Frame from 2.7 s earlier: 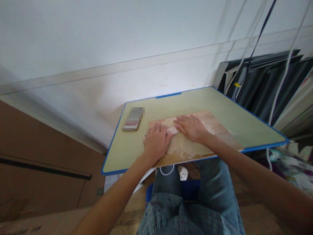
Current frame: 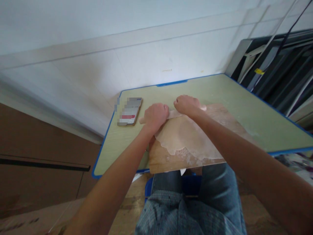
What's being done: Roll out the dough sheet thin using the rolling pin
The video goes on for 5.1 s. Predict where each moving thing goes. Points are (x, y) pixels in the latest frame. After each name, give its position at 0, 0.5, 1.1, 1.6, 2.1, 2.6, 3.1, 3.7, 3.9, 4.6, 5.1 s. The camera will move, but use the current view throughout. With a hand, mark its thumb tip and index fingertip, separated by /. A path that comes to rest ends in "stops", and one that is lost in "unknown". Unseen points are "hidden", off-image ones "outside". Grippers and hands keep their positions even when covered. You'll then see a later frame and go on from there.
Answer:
wooden rolling pin: (173, 114) (176, 120) (174, 114) (173, 111) (173, 111) (175, 112) (182, 88) (180, 91) (180, 92) (173, 106) (178, 133)
thin dough sheet: (186, 135) (189, 140) (186, 136) (184, 136) (188, 137) (187, 131) (189, 129) (189, 130) (187, 130) (184, 135) (180, 140)
left hand: (164, 105)/(162, 111) (171, 118)/(168, 116) (165, 107)/(162, 112) (164, 103)/(162, 106) (170, 107)/(165, 113) (163, 110)/(165, 111) (172, 111)/(173, 109) (177, 108)/(174, 112) (172, 108)/(169, 114) (152, 115)/(154, 106) (169, 136)/(160, 134)
right hand: (177, 103)/(178, 105) (180, 111)/(181, 116) (176, 104)/(178, 107) (169, 100)/(175, 102) (171, 104)/(173, 108) (187, 114)/(189, 115) (193, 98)/(195, 101) (192, 99)/(195, 103) (192, 100)/(195, 102) (188, 109)/(191, 110) (194, 134)/(194, 137)

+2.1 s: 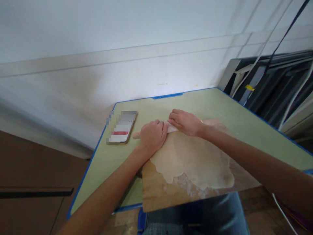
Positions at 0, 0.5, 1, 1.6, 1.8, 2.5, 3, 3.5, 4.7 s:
wooden rolling pin: (171, 128) (173, 129) (180, 104) (177, 107) (177, 108) (170, 122) (177, 156) (180, 162) (171, 159)
thin dough sheet: (188, 159) (187, 153) (189, 150) (189, 151) (187, 152) (184, 157) (180, 165) (180, 164) (176, 169)
left hand: (167, 124)/(162, 129) (160, 128)/(162, 127) (170, 128)/(170, 125) (175, 124)/(172, 128) (169, 125)/(166, 130) (147, 135)/(151, 124) (168, 159)/(157, 155) (176, 165)/(160, 162) (160, 167)/(165, 143)
right hand: (169, 121)/(171, 124) (186, 132)/(188, 132) (191, 115)/(193, 117) (190, 116)/(193, 119) (190, 116)/(193, 118) (187, 127)/(189, 127) (195, 159)/(196, 160) (194, 164)/(199, 165) (193, 167)/(182, 144)

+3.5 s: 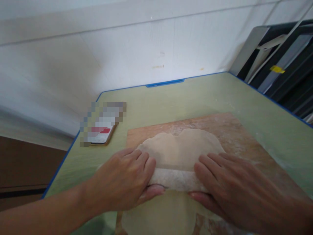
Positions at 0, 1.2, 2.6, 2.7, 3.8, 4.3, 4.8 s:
wooden rolling pin: (174, 180) (161, 174) (163, 151) (163, 150) (162, 139) (162, 139) (165, 140)
thin dough sheet: (174, 180) (168, 189) (174, 182) (174, 182) (176, 182) (173, 183) (174, 180)
left hand: (167, 188)/(147, 175) (145, 186)/(155, 149) (149, 135)/(152, 132) (149, 134)/(152, 132) (149, 117)/(143, 129) (141, 123)/(138, 126) (123, 112)/(107, 103)
right hand: (195, 188)/(202, 183) (192, 189)/(177, 154) (185, 162)/(174, 126) (184, 162)/(173, 126) (180, 145)/(170, 128) (187, 150)/(191, 145) (187, 151)/(193, 148)

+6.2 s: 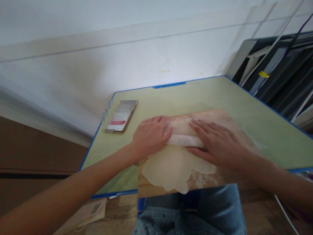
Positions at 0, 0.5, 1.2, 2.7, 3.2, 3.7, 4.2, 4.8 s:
wooden rolling pin: (179, 140) (177, 131) (175, 127) (177, 115) (180, 114) (180, 118) (182, 126) (179, 142)
thin dough sheet: (179, 155) (179, 154) (179, 156) (181, 152) (181, 148) (180, 146) (180, 150) (183, 151)
left hand: (171, 127)/(169, 121) (172, 116)/(166, 121) (167, 111)/(163, 117) (171, 101)/(168, 102) (170, 100)/(167, 101) (171, 111)/(169, 113) (179, 120)/(175, 119) (172, 154)/(167, 142)
right hand: (189, 148)/(190, 126) (187, 138)/(186, 116) (185, 131)/(186, 121) (183, 108)/(192, 116) (185, 104)/(189, 113) (189, 106)/(189, 111) (195, 121)/(192, 120) (199, 140)/(194, 133)

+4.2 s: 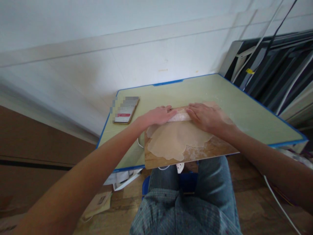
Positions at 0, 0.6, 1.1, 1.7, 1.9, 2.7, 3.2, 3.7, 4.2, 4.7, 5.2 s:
wooden rolling pin: (179, 116) (176, 128) (169, 133) (165, 130) (163, 130) (157, 128) (155, 127) (154, 125) (153, 125) (151, 125) (150, 127)
left hand: (176, 111)/(172, 111) (170, 136)/(167, 128) (163, 142)/(160, 133) (160, 141)/(159, 129) (157, 140)/(158, 130) (153, 139)/(153, 129) (152, 139)/(151, 130) (155, 140)/(153, 124) (157, 140)/(154, 124) (154, 140)/(151, 123) (152, 139)/(149, 121)
right hand: (189, 111)/(187, 111) (192, 125)/(189, 120) (176, 121)/(168, 113) (159, 114)/(154, 109) (156, 113)/(151, 108) (145, 106)/(144, 101) (144, 98)/(147, 101) (145, 98)/(148, 101) (144, 100)/(146, 102) (142, 101)/(144, 100) (141, 101)/(143, 100)

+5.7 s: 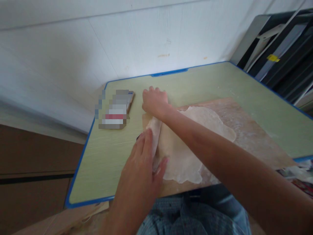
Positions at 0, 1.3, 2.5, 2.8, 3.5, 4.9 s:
wooden rolling pin: (154, 132) (177, 139) (173, 134) (175, 139) (184, 139) (201, 147)
thin dough sheet: (182, 147) (191, 143) (188, 141) (189, 142) (194, 144) (185, 137)
left hand: (164, 158)/(156, 129) (194, 170)/(168, 143) (179, 156)/(168, 129) (190, 166)/(172, 131) (208, 175)/(181, 142) (186, 177)/(199, 150)

